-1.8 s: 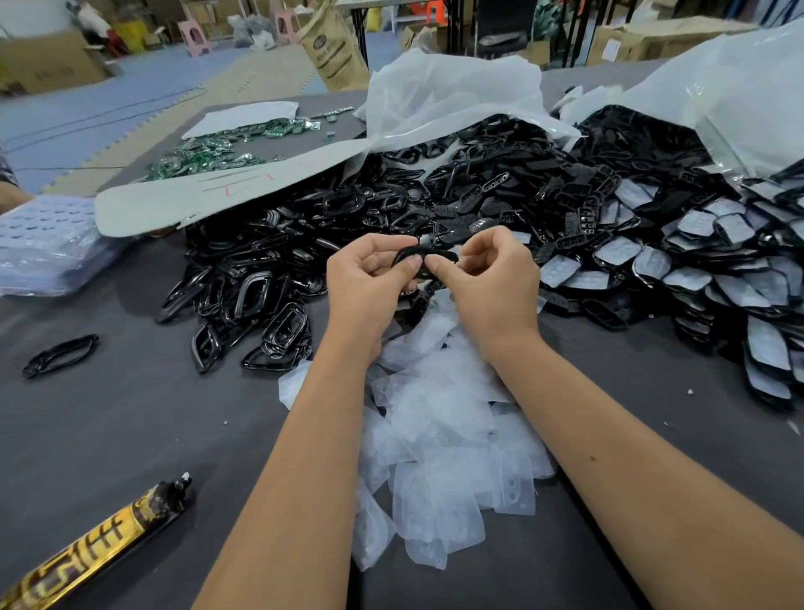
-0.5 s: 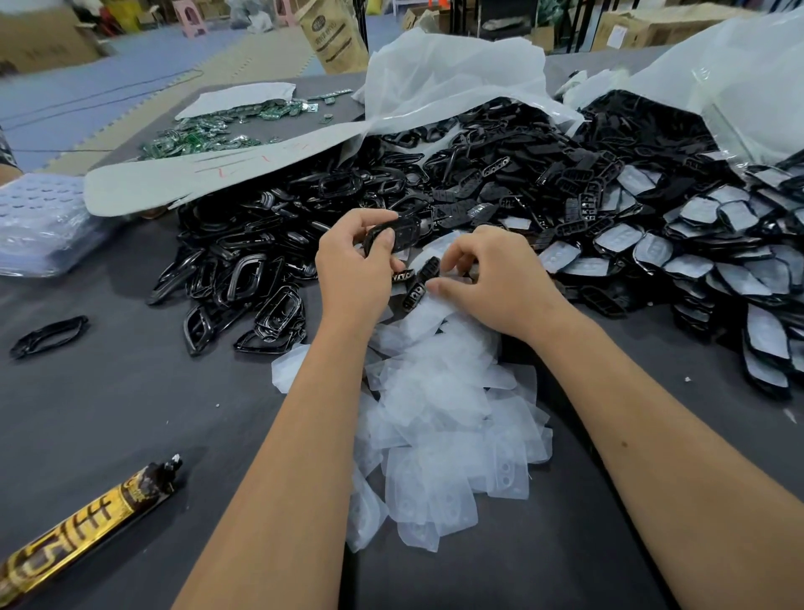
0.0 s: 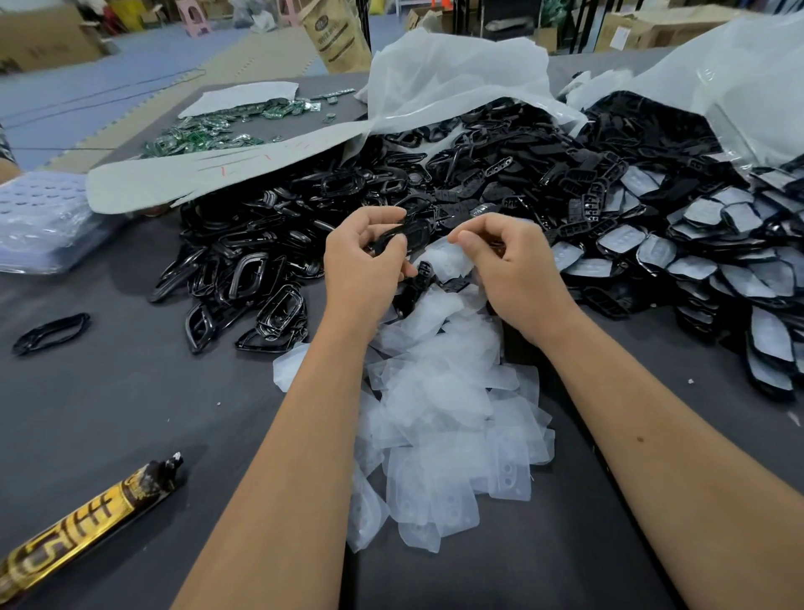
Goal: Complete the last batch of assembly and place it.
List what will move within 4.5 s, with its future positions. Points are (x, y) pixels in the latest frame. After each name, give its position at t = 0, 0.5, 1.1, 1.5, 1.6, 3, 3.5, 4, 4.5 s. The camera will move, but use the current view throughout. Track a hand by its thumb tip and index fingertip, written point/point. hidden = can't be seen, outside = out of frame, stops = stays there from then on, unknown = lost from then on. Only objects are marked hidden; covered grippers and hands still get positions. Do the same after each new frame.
black key fob shell: (400, 238) (405, 241) (405, 237) (412, 240) (416, 239) (436, 248) (440, 250) stops
translucent silicone pad: (447, 258) (461, 239) (458, 237) (451, 237) (454, 236) (437, 250) (440, 254) stops
left hand: (396, 242)/(403, 221) (410, 246)/(415, 228) (406, 248)/(409, 230) (414, 249)/(424, 230) (419, 249)/(428, 229) (433, 258)/(444, 235) (433, 256)/(444, 235) (433, 253)/(449, 238) (432, 249)/(450, 237)
right hand: (464, 234)/(454, 242) (482, 216)/(466, 228) (464, 248)/(460, 233) (466, 233)/(451, 222) (464, 235)/(464, 225) (450, 237)/(467, 248) (444, 244)/(460, 244) (446, 245)/(458, 251) (452, 241)/(454, 248)

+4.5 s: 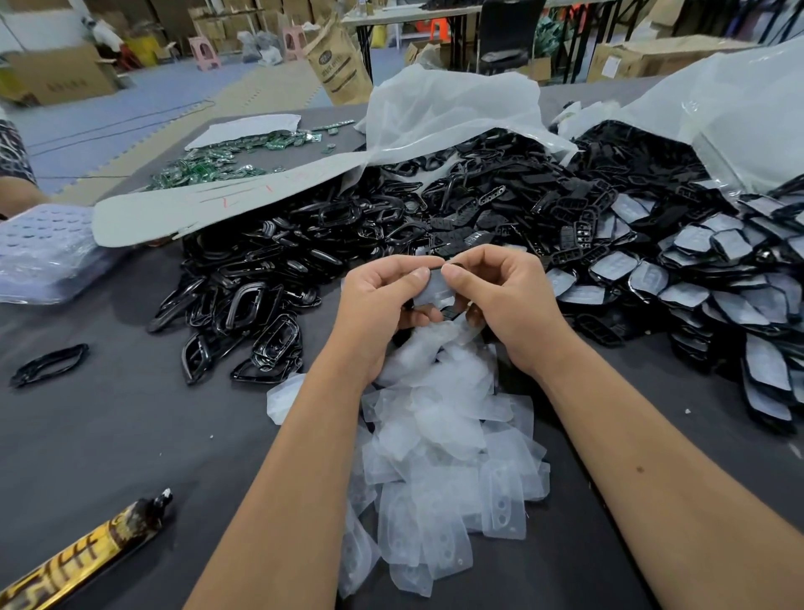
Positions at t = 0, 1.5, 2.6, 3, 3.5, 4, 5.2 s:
black key fob shell: (433, 283) (435, 285) (431, 290) (414, 280) (431, 262) (433, 265) (435, 276)
translucent silicone pad: (433, 288) (435, 286) (434, 290) (415, 274) hidden hidden (437, 277)
left hand: (426, 278)/(443, 267) (429, 285)/(444, 268) (425, 287)/(441, 274) (404, 274)/(418, 265) (415, 264)/(428, 256) (415, 262)/(430, 265) (433, 278)/(428, 262)
right hand: (445, 270)/(447, 277) (446, 282)/(446, 277) (451, 277)/(450, 285) (422, 287)/(423, 273) (446, 265)/(441, 279) (442, 289)/(442, 258) (457, 268)/(451, 272)

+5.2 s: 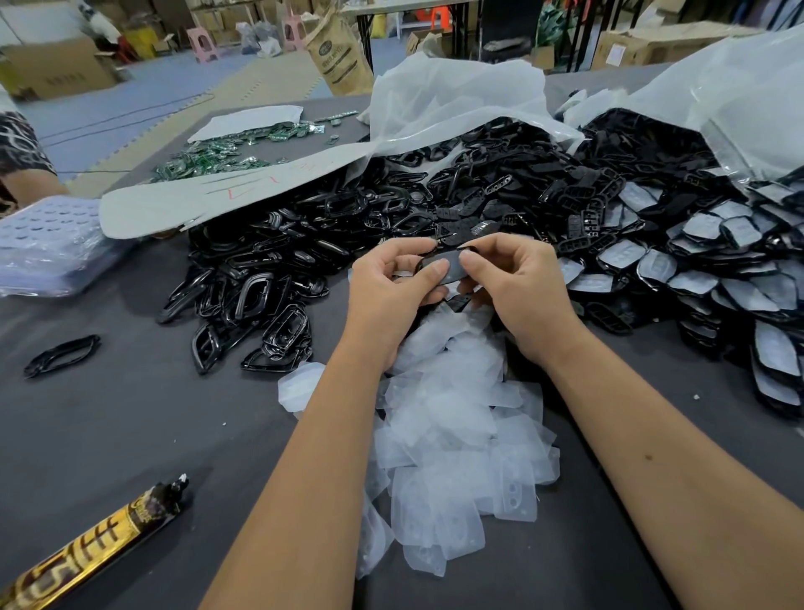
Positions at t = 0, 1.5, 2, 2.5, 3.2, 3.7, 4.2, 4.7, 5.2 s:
black key fob shell: (443, 265) (443, 261) (446, 263) (446, 268) (417, 259) (434, 242) (432, 246) (434, 248) (440, 259)
translucent silicone pad: (445, 267) (443, 262) (446, 264) (448, 269) (418, 255) hidden hidden hidden hidden
left hand: (441, 267)/(436, 251) (424, 255)/(419, 263) (428, 257)/(417, 255) (438, 263)/(431, 261) (403, 250)/(402, 246) (418, 247)/(420, 249) (416, 245)/(427, 251) (416, 244)/(425, 253) (427, 247)/(437, 255)
right hand: (465, 257)/(459, 261) (455, 257)/(463, 267) (462, 259)/(463, 268) (464, 262)/(459, 267) (432, 279)/(428, 248) (447, 260)/(444, 258) (449, 269)/(452, 242) (452, 275)/(450, 240) (461, 272)/(453, 241)

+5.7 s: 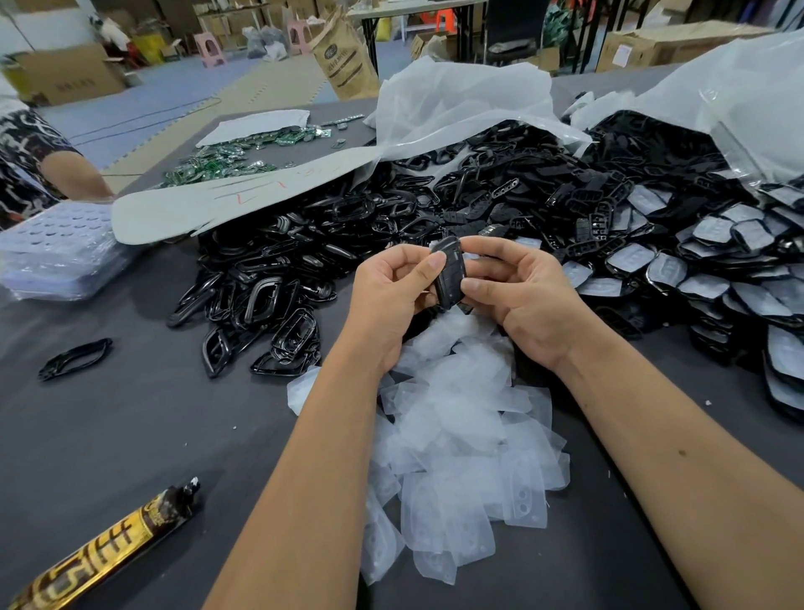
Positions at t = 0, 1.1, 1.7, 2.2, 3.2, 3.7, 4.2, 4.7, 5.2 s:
black key fob shell: (448, 272) (750, 233) hidden hidden hidden hidden hidden hidden hidden
black key fob shell: hidden hidden hidden hidden hidden (391, 269) (417, 260) (427, 249) (436, 264)
black key fob button insert: hidden hidden hidden hidden (394, 269) (421, 263) (455, 279) (460, 279) (473, 265)
left hand: (441, 259)/(444, 264) (719, 237)/(743, 218) (485, 260)/(487, 234) (429, 250)/(428, 234) (303, 293)/(312, 274) (386, 276)/(389, 264) (397, 288)/(406, 282) (400, 280)/(406, 259) (405, 281)/(415, 270)
right hand: (461, 290)/(460, 247) outside/(753, 230) (542, 247)/(521, 238) (514, 256)/(527, 257) (400, 279)/(386, 262) (411, 277)/(403, 266) (458, 292)/(443, 259) (461, 293)/(466, 271) (470, 268)/(477, 248)

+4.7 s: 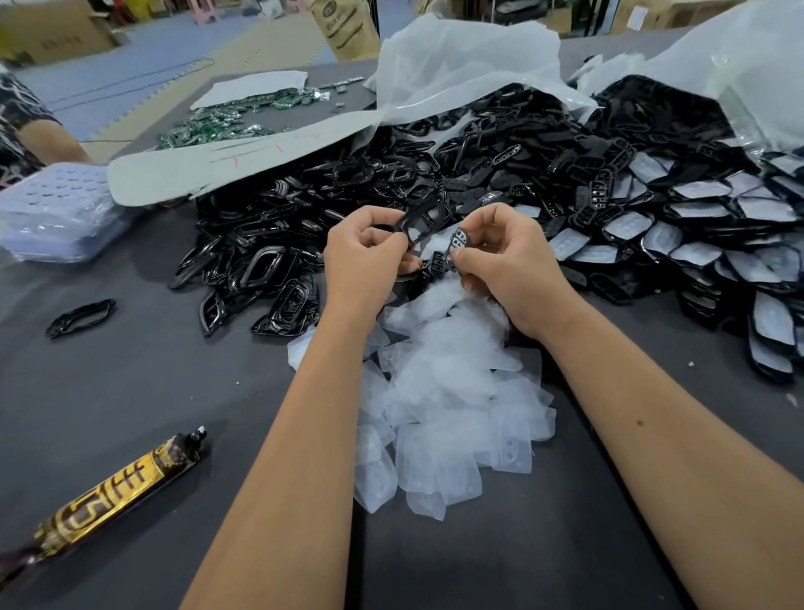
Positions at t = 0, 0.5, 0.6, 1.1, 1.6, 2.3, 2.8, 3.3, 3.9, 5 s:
black key fob shell: (425, 214) (434, 229) (435, 230) (436, 237) (441, 240) (452, 238) (446, 241) (387, 216) (389, 217) (421, 233)
black key fob button insert: (457, 244) (470, 230) (468, 230) (469, 227) (446, 245) (452, 241) (446, 243) (388, 217) (390, 218) hidden
translucent silicone pad: hidden hidden hidden hidden hidden hidden hidden hidden (445, 257) (448, 238)
left hand: (397, 245)/(404, 224) (403, 246)/(413, 235) (407, 246)/(411, 238) (409, 250)/(419, 231) (426, 249)/(433, 234) (439, 253)/(433, 242) (437, 256)/(427, 243) (381, 230)/(369, 221) (386, 231)/(374, 222) (421, 246)/(426, 225)
right hand: (458, 258)/(463, 236) (467, 234)/(474, 213) (464, 233)/(474, 213) (477, 225)/(460, 200) (453, 239)/(461, 238) (450, 243)/(467, 244) (457, 243)/(465, 248) (407, 302)/(419, 284) (444, 232)/(457, 258) (461, 230)/(470, 226)

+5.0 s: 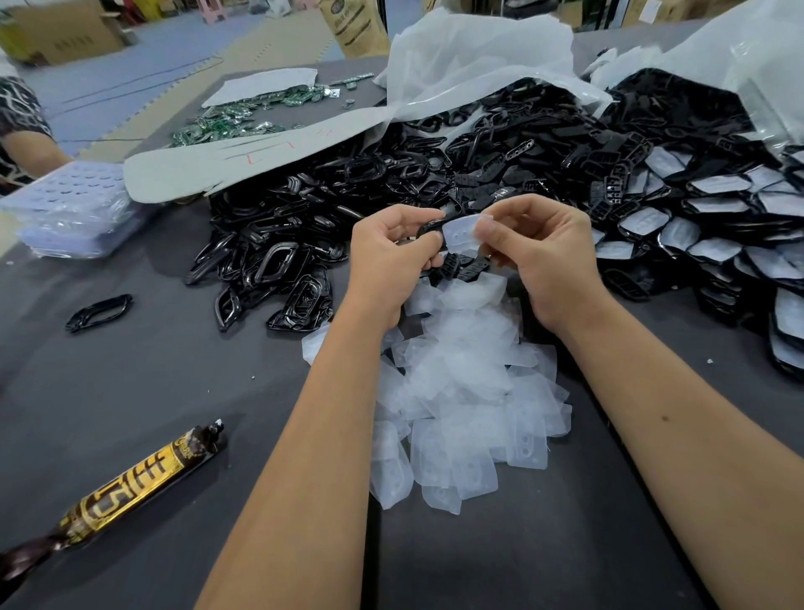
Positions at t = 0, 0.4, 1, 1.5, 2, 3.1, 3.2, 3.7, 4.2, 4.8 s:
black key fob shell: (435, 229) (449, 231) (461, 239) (464, 239) (466, 241) (463, 237) (464, 237) (459, 242) (439, 233) (450, 212)
translucent silicone pad: (462, 234) (462, 238) (462, 240) (464, 241) (464, 244) (463, 238) (464, 238) (459, 243) (440, 233) hidden
left hand: (434, 242)/(440, 221) (456, 243)/(454, 224) (434, 236)/(464, 226) (451, 245)/(462, 227) (453, 242)/(461, 231) (460, 245)/(457, 228) (458, 246)/(458, 229) (454, 249)/(456, 230) (435, 242)/(445, 229) (435, 220)/(443, 217)
right hand: (475, 226)/(485, 222) (468, 231)/(482, 233) (471, 229)/(486, 230) (471, 234)/(489, 230) (474, 232)/(484, 222) (475, 235)/(476, 226) (478, 237)/(476, 228) (474, 232)/(474, 240) (455, 234)/(450, 218) (467, 223)/(453, 229)

